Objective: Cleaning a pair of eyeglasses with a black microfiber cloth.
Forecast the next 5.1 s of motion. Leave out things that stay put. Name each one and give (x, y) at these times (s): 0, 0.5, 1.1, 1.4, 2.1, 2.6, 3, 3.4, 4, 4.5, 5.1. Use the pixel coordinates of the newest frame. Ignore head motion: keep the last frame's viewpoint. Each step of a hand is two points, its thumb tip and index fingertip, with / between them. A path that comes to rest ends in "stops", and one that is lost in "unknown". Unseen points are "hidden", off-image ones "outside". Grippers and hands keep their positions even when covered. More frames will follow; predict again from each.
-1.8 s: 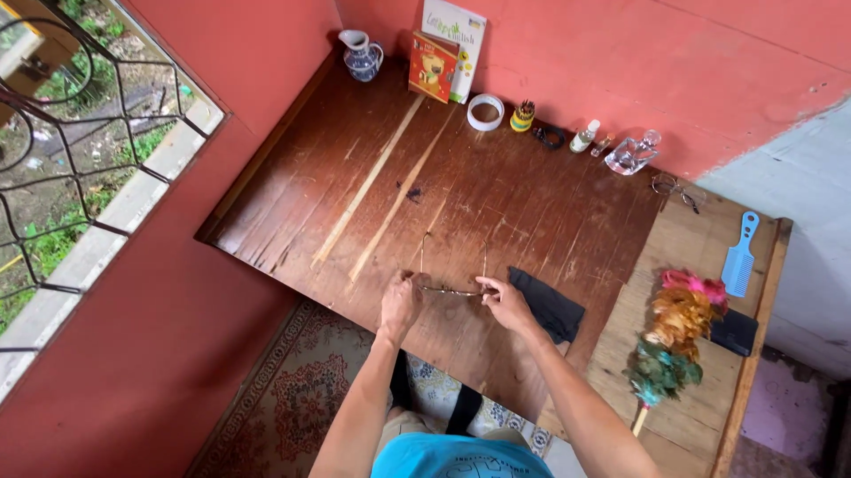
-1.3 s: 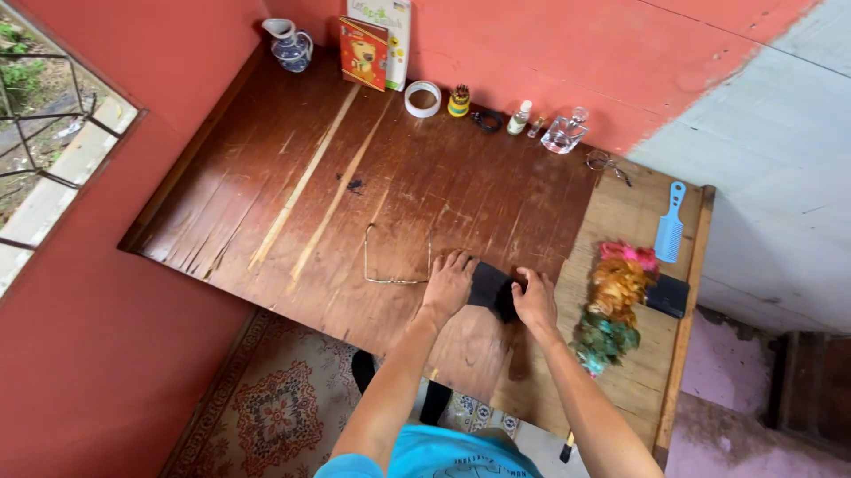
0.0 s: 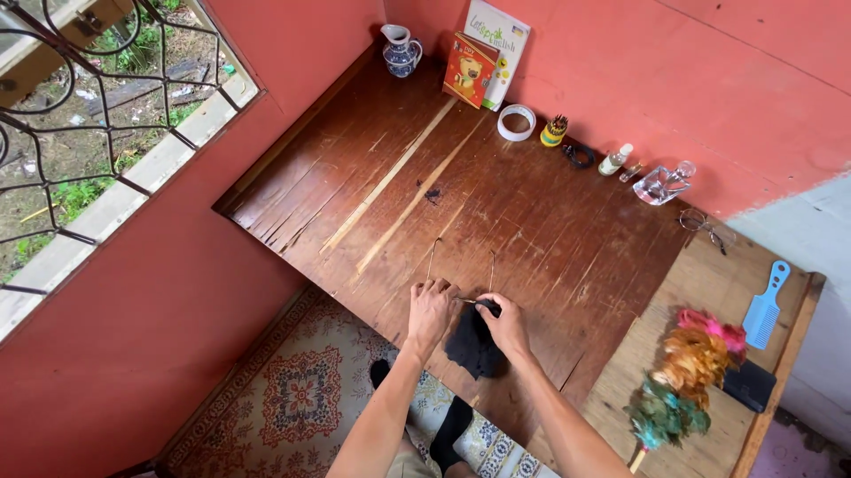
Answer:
thin metal-framed eyeglasses: (463, 296) (413, 226) (343, 164) (334, 163) (343, 163) (345, 164) (344, 165) (338, 161) (349, 166) (355, 169) (353, 173)
black microfiber cloth: (475, 341) (437, 240) (357, 198) (345, 199) (360, 204) (360, 212) (366, 206) (362, 202) (365, 209) (367, 207) (355, 222)
left hand: (453, 303)/(457, 291) (402, 233)/(403, 230) (324, 170)/(333, 160) (312, 165)/(323, 155) (318, 166)/(327, 159) (320, 169)/(329, 160) (324, 173)/(333, 162) (319, 169)/(328, 157) (327, 175)/(338, 163) (336, 184)/(346, 170) (330, 185)/(338, 172)
right hand: (479, 305)/(481, 298) (424, 227)/(430, 219) (344, 183)/(349, 171) (334, 181)/(333, 167) (360, 175)/(364, 163) (359, 182)/(358, 169) (367, 165)/(370, 155) (357, 174)/(362, 165) (356, 178)/(362, 169) (365, 175)/(370, 165) (351, 193)/(354, 182)

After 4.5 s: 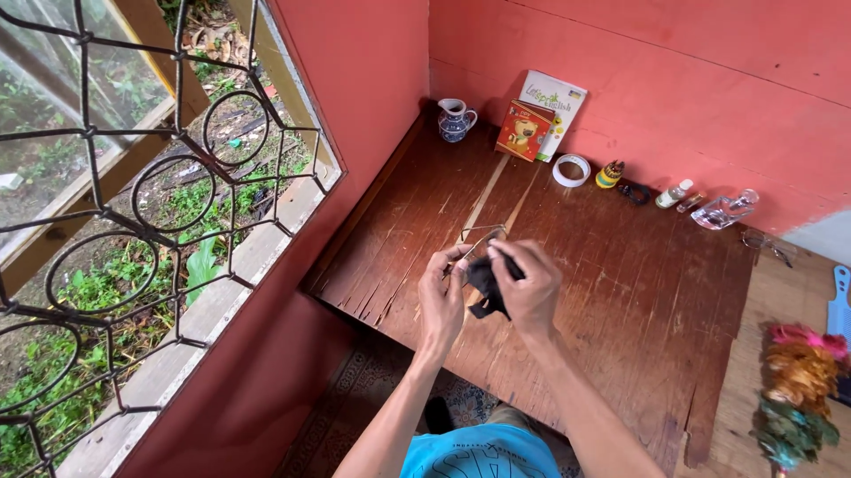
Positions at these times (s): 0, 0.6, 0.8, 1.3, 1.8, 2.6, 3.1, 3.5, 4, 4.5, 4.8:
thin metal-framed eyeglasses: (473, 248) (473, 253) (469, 254) (471, 264) (470, 264) (465, 263) (470, 266) (467, 263) (467, 267) (465, 267) (485, 275)
black microfiber cloth: (489, 283) (474, 299) (486, 282) (487, 301) (484, 291) (482, 298) (493, 286) (482, 289) (482, 294) (482, 300) (498, 299)
left hand: (463, 266)/(469, 251) (458, 268)/(463, 253) (460, 269)/(466, 257) (464, 275)/(468, 263) (460, 276)/(464, 264) (455, 276)/(459, 266) (462, 278)/(466, 264) (456, 276)/(461, 262) (459, 281)/(462, 266) (459, 282)/(461, 267) (476, 289)/(481, 275)
right hand: (493, 254)/(498, 244) (475, 272)/(479, 262) (486, 260)/(490, 251) (495, 262)/(501, 252) (491, 267)/(495, 254) (490, 274)/(487, 261) (479, 276)/(484, 263) (472, 283)/(474, 272) (485, 273)/(486, 264) (490, 281)/(492, 270) (503, 282)/(504, 271)

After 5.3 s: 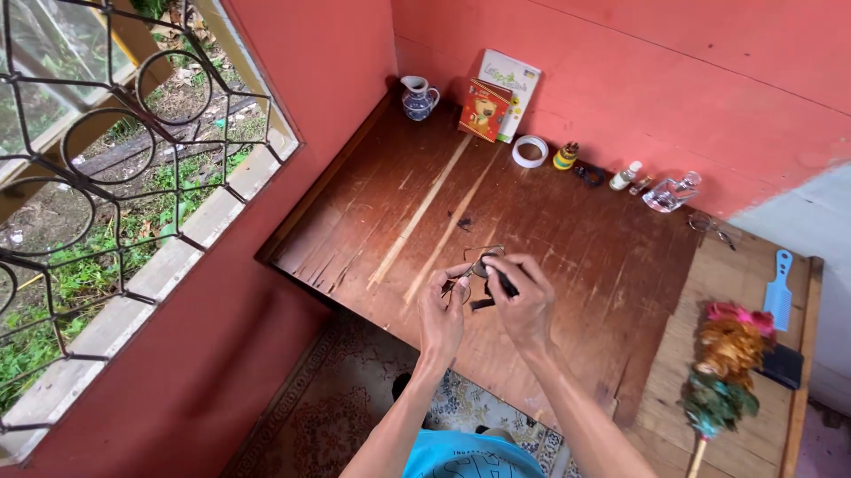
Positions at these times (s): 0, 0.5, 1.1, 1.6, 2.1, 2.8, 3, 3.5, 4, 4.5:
thin metal-framed eyeglasses: (471, 267) (516, 300) (543, 324) (543, 324) (526, 326) (537, 322) (539, 319) (530, 318) (523, 313) (533, 311)
black microfiber cloth: (496, 281) (550, 320) (570, 340) (568, 353) (553, 346) (581, 345) (559, 355) (559, 340) (552, 330) (551, 343)
left hand: (462, 277)/(468, 266) (511, 312)/(514, 302) (534, 336)/(536, 323) (532, 338)/(537, 324) (520, 336)/(522, 324) (530, 334)/(533, 322) (530, 334)/(533, 319) (524, 332)/(526, 318) (517, 323)/(519, 311) (526, 326)/(530, 310)
right hand: (493, 271)/(492, 258) (542, 310)/(543, 297) (566, 325)/(565, 313) (578, 323)/(576, 311) (540, 336)/(539, 322) (575, 326)/(578, 312) (560, 333)/(559, 321) (548, 324)/(548, 313) (541, 318)/(543, 307) (558, 314)/(563, 303)

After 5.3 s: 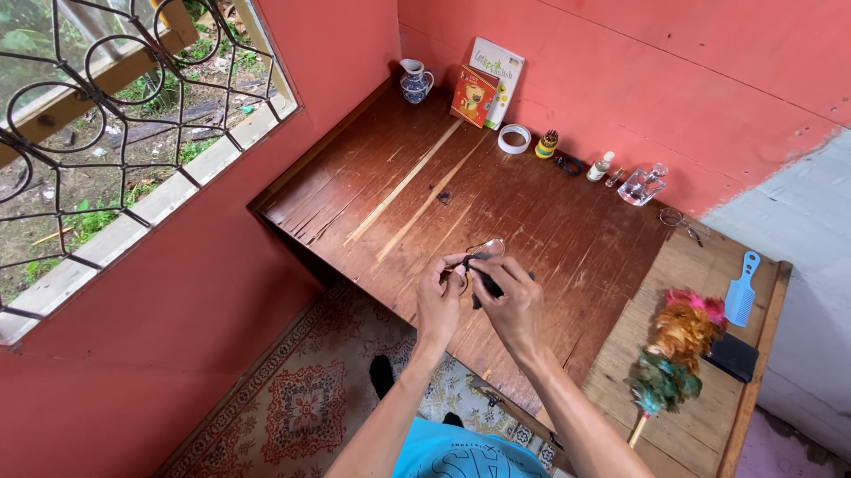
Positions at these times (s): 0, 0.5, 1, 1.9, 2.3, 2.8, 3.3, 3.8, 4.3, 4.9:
thin metal-framed eyeglasses: (472, 259) (475, 250) (468, 260) (445, 274) (450, 269) (459, 264) (459, 257) (458, 250) (469, 252) (472, 246)
black microfiber cloth: (485, 283) (478, 281) (477, 288) (465, 284) (476, 277) (485, 276) (476, 282) (472, 284) (476, 281) (470, 285)
left hand: (461, 269)/(467, 259) (459, 271)/(469, 248) (460, 276)/(468, 254) (447, 275)/(444, 270) (449, 277)/(445, 270) (450, 276)/(447, 271) (451, 268)/(456, 256) (450, 263)/(455, 248) (457, 267)/(465, 249) (450, 261)/(452, 238)
right hand: (474, 276)/(474, 263) (469, 272)/(470, 258) (484, 260)/(487, 250) (461, 271)/(459, 258) (488, 253)/(486, 240) (499, 250)/(500, 237) (490, 258)/(491, 248) (473, 268)/(472, 256) (476, 266)/(474, 254) (475, 260)/(474, 247)

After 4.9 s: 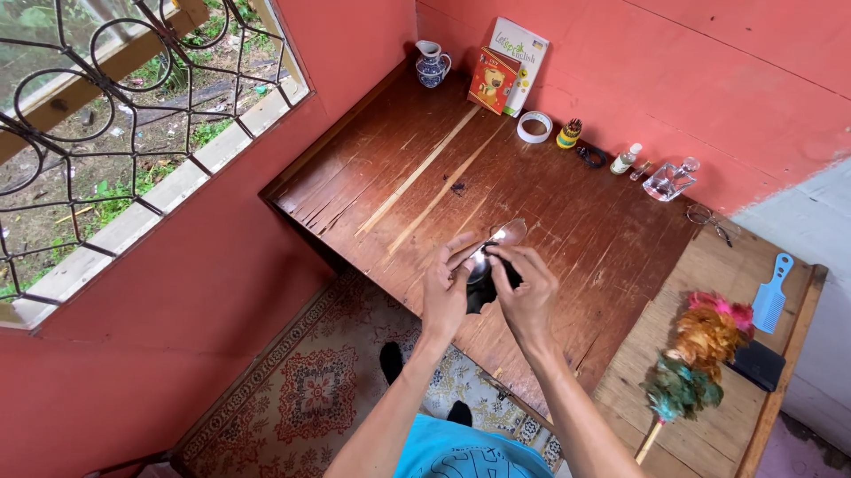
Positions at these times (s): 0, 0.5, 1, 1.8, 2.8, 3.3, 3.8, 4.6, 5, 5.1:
thin metal-framed eyeglasses: (489, 244) (501, 241) (502, 234) (504, 241) (491, 233) (461, 229) (443, 229) (451, 228) (469, 217) (477, 221)
black microfiber cloth: (487, 285) (510, 272) (511, 273) (499, 280) (495, 291) (462, 274) (432, 268) (441, 274) (462, 275) (467, 281)
left hand: (466, 260)/(469, 235) (496, 285)/(490, 236) (483, 273)/(480, 243) (483, 273)/(487, 244) (467, 272)/(468, 248) (437, 274)/(436, 248) (413, 269)/(417, 250) (426, 261)/(432, 241) (444, 259)/(446, 238) (452, 260)/(455, 238)
right hand: (493, 259)/(493, 246) (507, 252)/(507, 237) (506, 257)/(508, 246) (495, 268)/(495, 256) (490, 278)/(488, 267) (467, 256)/(467, 239) (440, 248)/(439, 233) (442, 262)/(440, 247) (461, 262)/(459, 249) (466, 265)/(462, 252)

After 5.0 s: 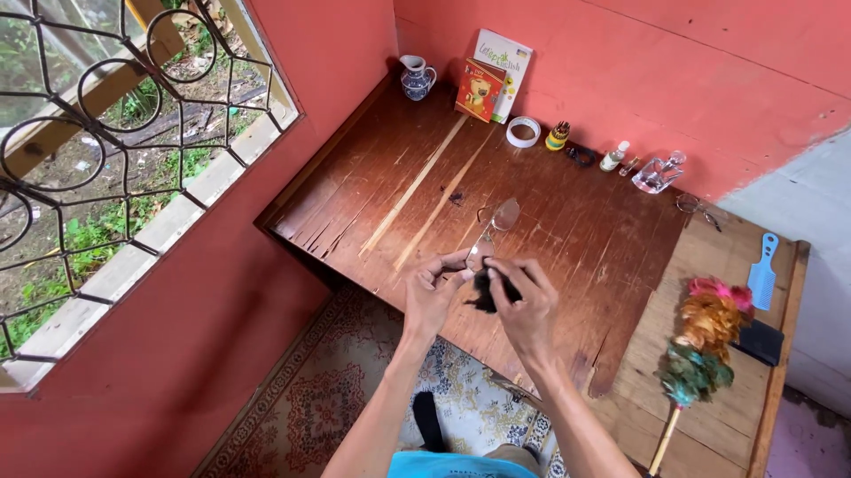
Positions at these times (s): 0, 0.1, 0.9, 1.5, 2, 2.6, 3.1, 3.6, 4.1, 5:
thin metal-framed eyeglasses: (489, 231) (498, 234) (540, 242) (495, 238) (475, 249) (471, 230) (479, 234) (487, 233) (475, 232) (465, 226)
black microfiber cloth: (491, 289) (497, 295) (546, 296) (498, 281) (466, 294) (463, 289) (474, 285) (481, 283) (472, 280) (455, 290)
left hand: (468, 275)/(468, 254) (477, 275)/(477, 253) (520, 286)/(519, 264) (469, 281)/(470, 259) (446, 283)/(448, 266) (443, 274)/(442, 251) (451, 275)/(451, 254) (457, 274)/(459, 252) (452, 271)/(454, 250) (441, 268)/(444, 245)
right hand: (488, 277)/(486, 264) (493, 280)/(489, 267) (544, 273)/(539, 258) (493, 261)/(491, 246) (475, 269)/(474, 254) (472, 272)/(474, 261) (468, 271)/(467, 260) (471, 269)/(469, 259) (462, 270)/(460, 257) (453, 271)/(451, 256)

